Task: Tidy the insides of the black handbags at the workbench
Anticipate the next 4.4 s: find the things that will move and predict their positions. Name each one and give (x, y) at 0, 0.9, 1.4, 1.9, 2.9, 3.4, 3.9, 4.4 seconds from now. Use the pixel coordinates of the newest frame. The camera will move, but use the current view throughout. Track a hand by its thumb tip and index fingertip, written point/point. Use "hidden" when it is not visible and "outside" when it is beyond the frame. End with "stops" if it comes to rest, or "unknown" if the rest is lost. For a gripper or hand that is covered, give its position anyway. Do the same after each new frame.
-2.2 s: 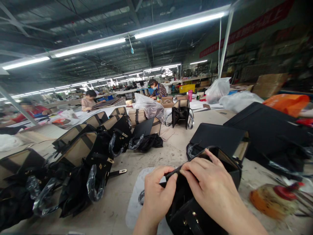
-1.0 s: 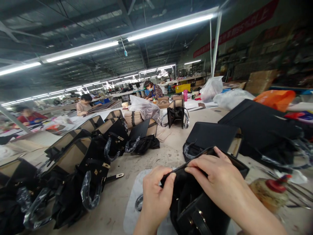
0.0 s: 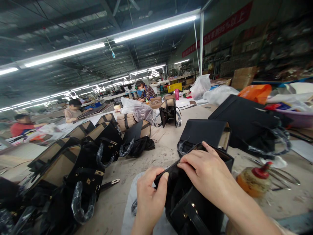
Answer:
black handbag with gold hardware: (197, 196) (195, 191) (198, 191) (196, 191) (198, 193) (198, 191) (203, 190) (201, 192)
left hand: (166, 174)/(168, 177) (167, 172)/(170, 173) (170, 169)/(174, 172) (172, 173)/(175, 168) (170, 172)/(174, 169) (173, 168)/(178, 165) (173, 167)/(177, 169) (172, 166)/(177, 168)
right hand: (184, 162)/(183, 168) (182, 159)/(178, 160) (182, 161)/(178, 161) (181, 161)/(178, 161) (182, 161)/(180, 163) (184, 162)/(179, 160) (192, 159)/(186, 155) (191, 157)/(186, 156)

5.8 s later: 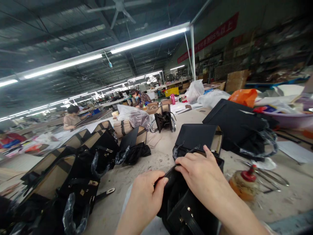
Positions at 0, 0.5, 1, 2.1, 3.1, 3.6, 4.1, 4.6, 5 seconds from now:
black handbag with gold hardware: (191, 196) (198, 196) (198, 197) (202, 195) (202, 194) (197, 191) stops
left hand: (166, 177)/(169, 182) (172, 170)/(171, 181) (173, 172)/(172, 183) (182, 163)/(180, 170) (183, 165)/(182, 174) (180, 163)/(176, 169) (177, 160)/(169, 165) (177, 160)/(171, 167) (176, 158)/(173, 166)
right hand: (180, 164)/(178, 167) (196, 163)/(190, 158) (193, 159)/(187, 156) (204, 162)/(194, 152) (199, 154)/(195, 154) (197, 151)/(193, 149) (196, 157)/(196, 163) (196, 152)/(195, 157) (195, 162)/(198, 169)

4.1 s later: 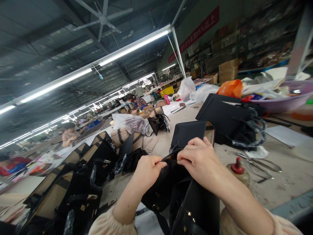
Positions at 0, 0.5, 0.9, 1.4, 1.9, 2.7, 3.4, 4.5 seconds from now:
black handbag with gold hardware: (183, 194) (183, 194) (182, 194) (184, 194) (184, 192) (185, 192) (189, 190) (165, 197)
left hand: (165, 164)/(157, 171) (165, 164)/(159, 173) (164, 162)/(162, 170) (166, 164)/(162, 174) (167, 164)/(170, 168) (171, 163)/(170, 168) (171, 159)/(169, 166) (150, 151)/(146, 157)
right hand: (181, 159)/(181, 165) (181, 154)/(181, 158) (180, 164)/(182, 171) (182, 153)/(183, 159) (183, 152)/(183, 157) (182, 151)/(182, 156) (195, 157)/(183, 136) (183, 161)/(180, 141)

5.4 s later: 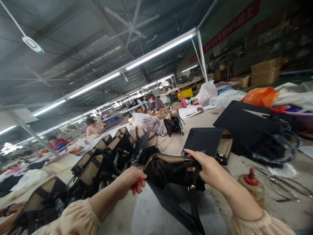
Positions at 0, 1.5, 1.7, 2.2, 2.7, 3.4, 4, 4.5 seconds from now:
left hand: (148, 176)/(141, 191) (169, 163)/(165, 170) stops
right hand: (194, 166)/(185, 151) (186, 162)/(185, 161) (185, 162)/(185, 161) (183, 165)/(183, 158) (182, 162)/(183, 164) (190, 169)/(181, 152) (178, 163)/(177, 154) (177, 160)/(177, 159)

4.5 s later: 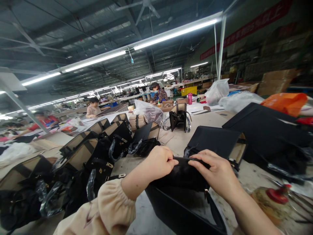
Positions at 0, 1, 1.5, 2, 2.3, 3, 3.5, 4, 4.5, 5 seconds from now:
black handbag with gold hardware: (183, 197) (180, 198) (177, 195) (178, 196) (177, 196) (175, 195) (183, 198) (181, 197) (179, 197) (178, 199)
left hand: (178, 162)/(172, 167) (176, 158)/(170, 162) (172, 164)/(163, 165) (171, 159)/(163, 161) (171, 157)/(163, 159) (168, 162)/(158, 163) (171, 159)/(163, 161) (171, 158)/(163, 160) (169, 159)/(162, 162) (169, 161)/(160, 164)
right hand: (191, 160)/(190, 158) (189, 161)/(190, 160) (185, 158)/(186, 161) (187, 160)/(187, 163) (186, 159)/(188, 161) (178, 158)/(182, 165) (188, 164)/(194, 172) (186, 165)/(191, 171) (176, 163)/(180, 169) (177, 166)/(182, 171)

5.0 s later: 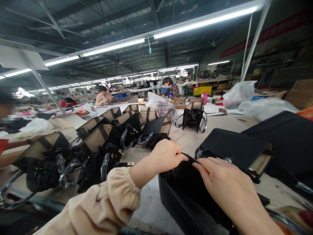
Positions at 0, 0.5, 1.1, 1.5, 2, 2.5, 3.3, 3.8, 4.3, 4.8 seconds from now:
black handbag with gold hardware: (197, 198) (198, 203) (186, 202) (188, 215) (176, 209) (177, 205) (175, 201) (179, 201) stops
left hand: (188, 158)/(178, 159) (180, 165)/(178, 157) (170, 169)/(172, 162) (167, 169)/(172, 164) (164, 172)/(168, 171) (163, 169)/(168, 167) (156, 172)/(163, 159) (155, 171)/(163, 161) stops
right hand: (198, 165)/(203, 172) (201, 168)/(209, 179) (196, 171)/(209, 182) (211, 189)/(222, 199) (183, 180)/(191, 187) (178, 166)/(185, 174) (180, 162)/(188, 172) (177, 162)/(179, 167) (177, 160)/(183, 168) (175, 164)/(170, 164)

